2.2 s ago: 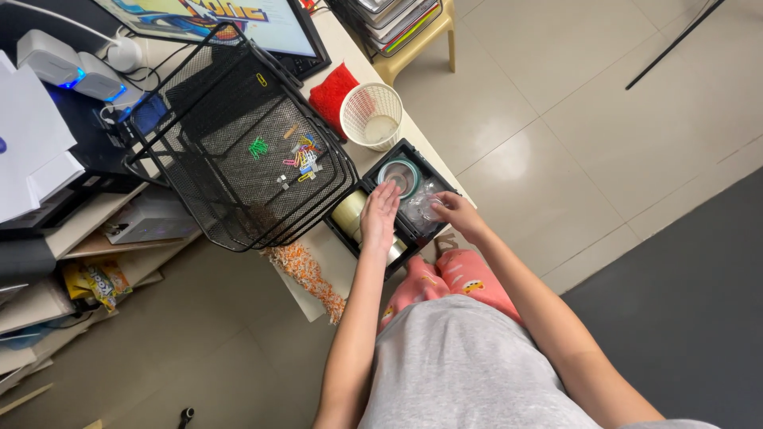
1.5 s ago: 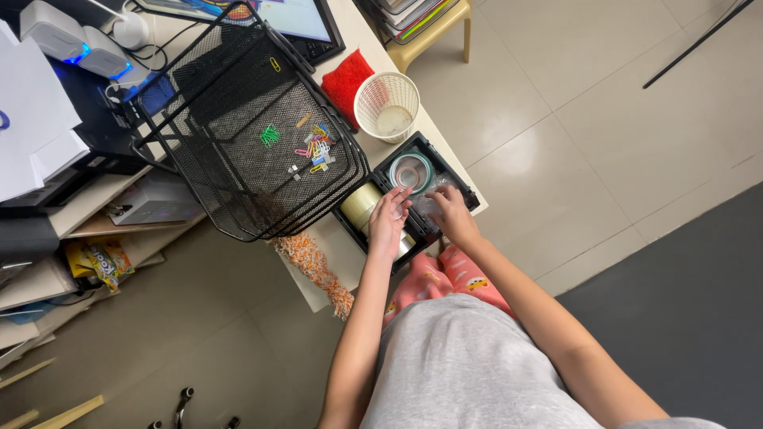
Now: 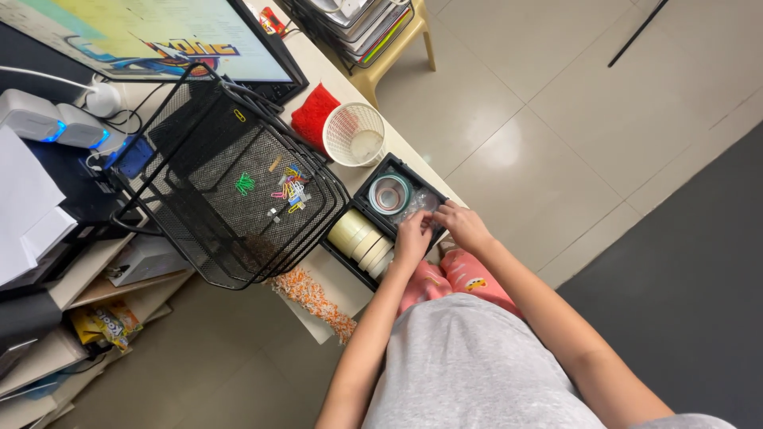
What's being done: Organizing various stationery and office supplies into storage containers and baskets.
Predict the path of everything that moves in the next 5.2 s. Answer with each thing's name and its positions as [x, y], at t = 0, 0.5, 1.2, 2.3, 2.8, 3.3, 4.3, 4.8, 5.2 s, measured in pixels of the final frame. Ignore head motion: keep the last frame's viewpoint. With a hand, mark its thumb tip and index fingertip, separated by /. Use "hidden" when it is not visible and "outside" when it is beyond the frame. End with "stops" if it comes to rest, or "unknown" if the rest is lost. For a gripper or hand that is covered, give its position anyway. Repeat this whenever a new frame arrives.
clear plastic bag: [423, 207] [414, 239] stops
bunch of green paper clips: [244, 185] [244, 185] [257, 203] [263, 217] [266, 209] [264, 228] [260, 226] [257, 226] hidden
left hand: [428, 227]/[430, 217] [371, 208]/[367, 196] [259, 210]/[250, 193] [245, 211]/[253, 206] [245, 212]/[257, 199] [241, 215]/[256, 218] [254, 211]/[260, 212] [238, 215]/[247, 219] [250, 217]/[252, 200]
right hand: [447, 224]/[436, 219] [378, 208]/[375, 200] [289, 180]/[278, 180] [300, 196]/[281, 204] [261, 200]/[255, 195] [279, 187]/[276, 187] [264, 194]/[252, 195] [256, 199]/[251, 194] [241, 204]/[232, 197]

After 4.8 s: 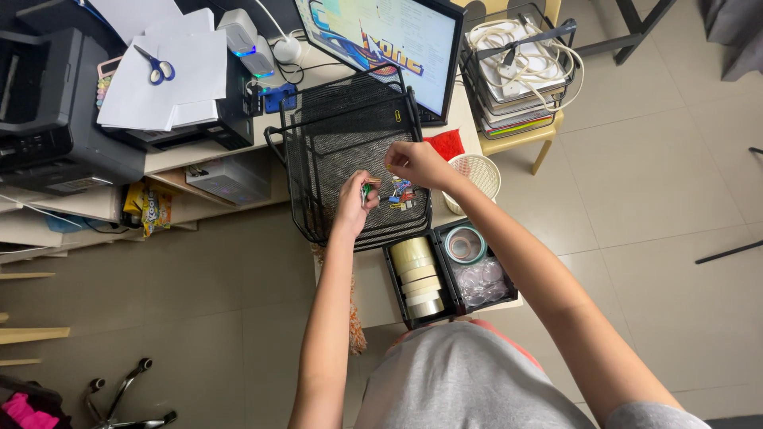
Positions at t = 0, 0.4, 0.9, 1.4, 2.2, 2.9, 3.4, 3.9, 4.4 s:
large yellow paper clip: [397, 116] [397, 116] [397, 116] hidden hidden hidden hidden [374, 170] hidden
left hand: [364, 171]/[368, 179] [372, 178]/[383, 168] [369, 173]/[377, 179] [373, 181]/[379, 175] [368, 181]/[373, 189] [365, 183]/[371, 183] [365, 183]/[371, 183] [367, 180]/[374, 181] [363, 179]/[369, 191]
right hand: [390, 169]/[389, 163] [383, 164]/[380, 154] [382, 161]/[380, 153] [411, 152]/[400, 128] [399, 143]/[400, 137] [401, 150]/[406, 146] [405, 151]/[406, 143] [376, 167]/[374, 162] [404, 190]/[396, 183]

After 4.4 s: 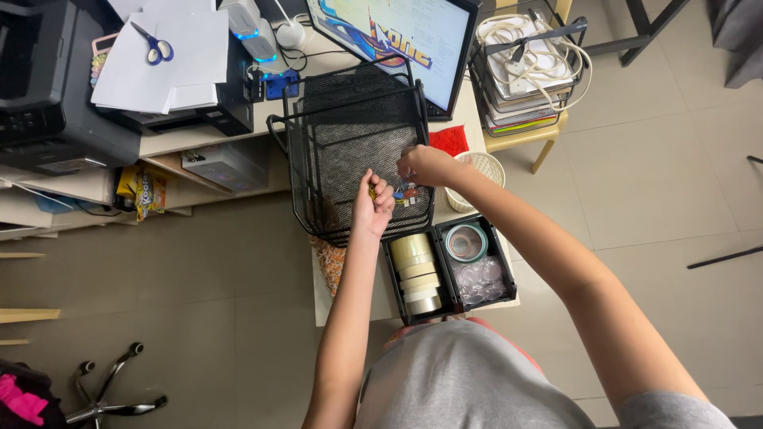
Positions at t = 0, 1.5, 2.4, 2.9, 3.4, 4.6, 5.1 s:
bunch of multicolored paper clips: [405, 192] [373, 194] [368, 202] [367, 203] [374, 199] [367, 207] [375, 203]
left hand: [367, 171]/[373, 183] [361, 175]/[371, 178] [358, 176]/[363, 193] [358, 181]/[364, 192] [364, 180]/[376, 178] [356, 189]/[364, 196] [364, 186]/[373, 187]
right hand: [408, 183]/[400, 176] [394, 179]/[395, 173] [408, 186]/[404, 176] [410, 182]/[411, 173] [382, 185]/[379, 182] [399, 183]/[394, 177] [395, 177]/[389, 168]

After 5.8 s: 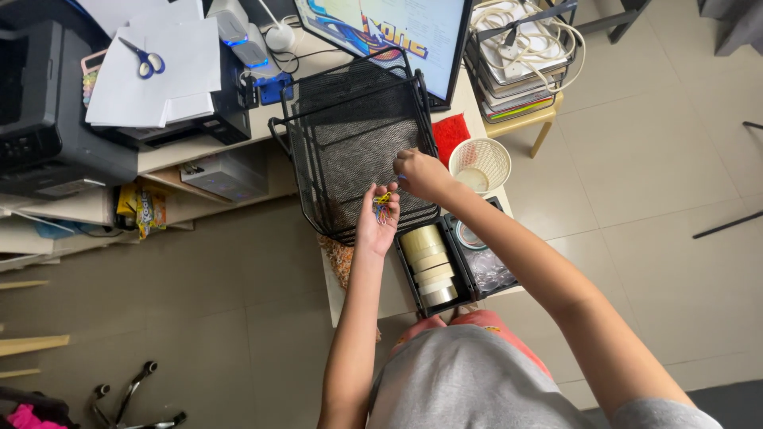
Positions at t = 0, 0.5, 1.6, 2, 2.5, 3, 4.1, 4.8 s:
bunch of multicolored paper clips: [381, 204] [409, 204] [446, 194] [446, 187] [453, 198] [462, 211] stops
small silver metal clips: [397, 201] [397, 201] [397, 201] [397, 201] [397, 201] [397, 201] [397, 201] [396, 224]
left hand: [372, 184]/[382, 191] [402, 184]/[417, 178] [435, 182]/[442, 180] [431, 171]/[440, 174] [436, 180]/[439, 173] [376, 225]/[365, 213] [401, 233]/[380, 217] [405, 224]/[388, 212]
right hand: [403, 183]/[401, 173] [422, 195]/[416, 182] [501, 203]/[489, 183] [492, 197]/[481, 179] [452, 190]/[442, 180] [396, 195]/[370, 193] [405, 228]/[379, 210] [403, 217]/[384, 211]

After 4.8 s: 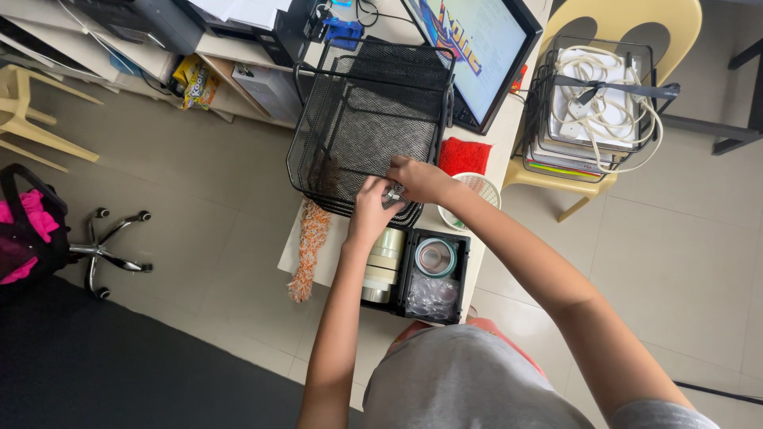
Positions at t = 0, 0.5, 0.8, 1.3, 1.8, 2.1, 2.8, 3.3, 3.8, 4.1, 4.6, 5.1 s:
small silver metal clips: [392, 193] [390, 195] [391, 189] [398, 180] [463, 190] [466, 202] hidden hidden hidden hidden hidden hidden
left hand: [402, 201]/[394, 183] [396, 196]/[392, 188] [395, 194]/[391, 187] [398, 188]/[397, 182] [461, 198]/[461, 192] [459, 206]/[460, 204] [384, 197]/[376, 177] [377, 196]/[373, 185] [377, 194]/[372, 188] [375, 191]/[374, 184] [376, 189]/[375, 187] [397, 176]/[393, 170]
right hand: [405, 195]/[391, 180] [399, 195]/[398, 185] [400, 190]/[400, 185] [403, 180]/[401, 171] [469, 193]/[467, 186] [471, 203]/[467, 196] [386, 200]/[372, 179] [382, 190]/[380, 186] [381, 192]/[379, 183] [375, 181]/[382, 175] [436, 185]/[431, 180] [443, 189]/[439, 185]

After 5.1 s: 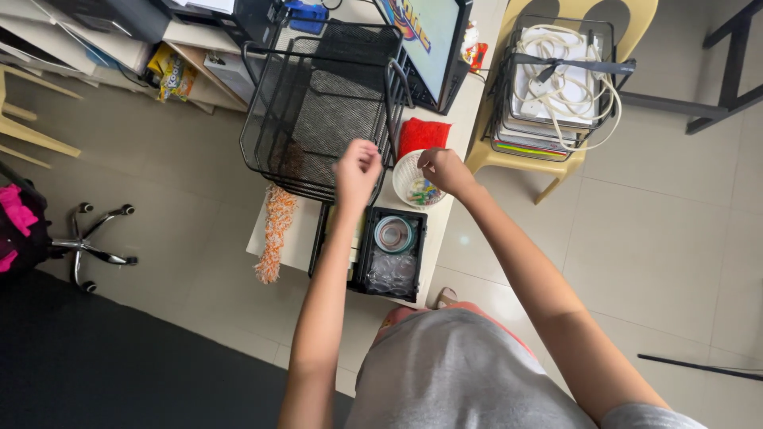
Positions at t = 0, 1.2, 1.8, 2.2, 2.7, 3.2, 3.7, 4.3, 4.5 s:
green tape roll: [393, 234] [393, 234] [393, 234] [400, 211] [341, 238] [335, 250] [339, 250] stops
left hand: [378, 155]/[374, 150] [357, 143]/[355, 137] [405, 188]/[409, 176] [366, 225]/[368, 218] [350, 248]/[353, 237] [342, 261]/[343, 250] [347, 262]/[343, 249] stops
right hand: [426, 170]/[421, 166] [438, 181]/[433, 177] [414, 233]/[406, 229] [415, 232]/[414, 224] [365, 252]/[364, 244] [364, 266]/[361, 253] [370, 268]/[366, 251] [374, 265]/[359, 240] [376, 266]/[359, 239]

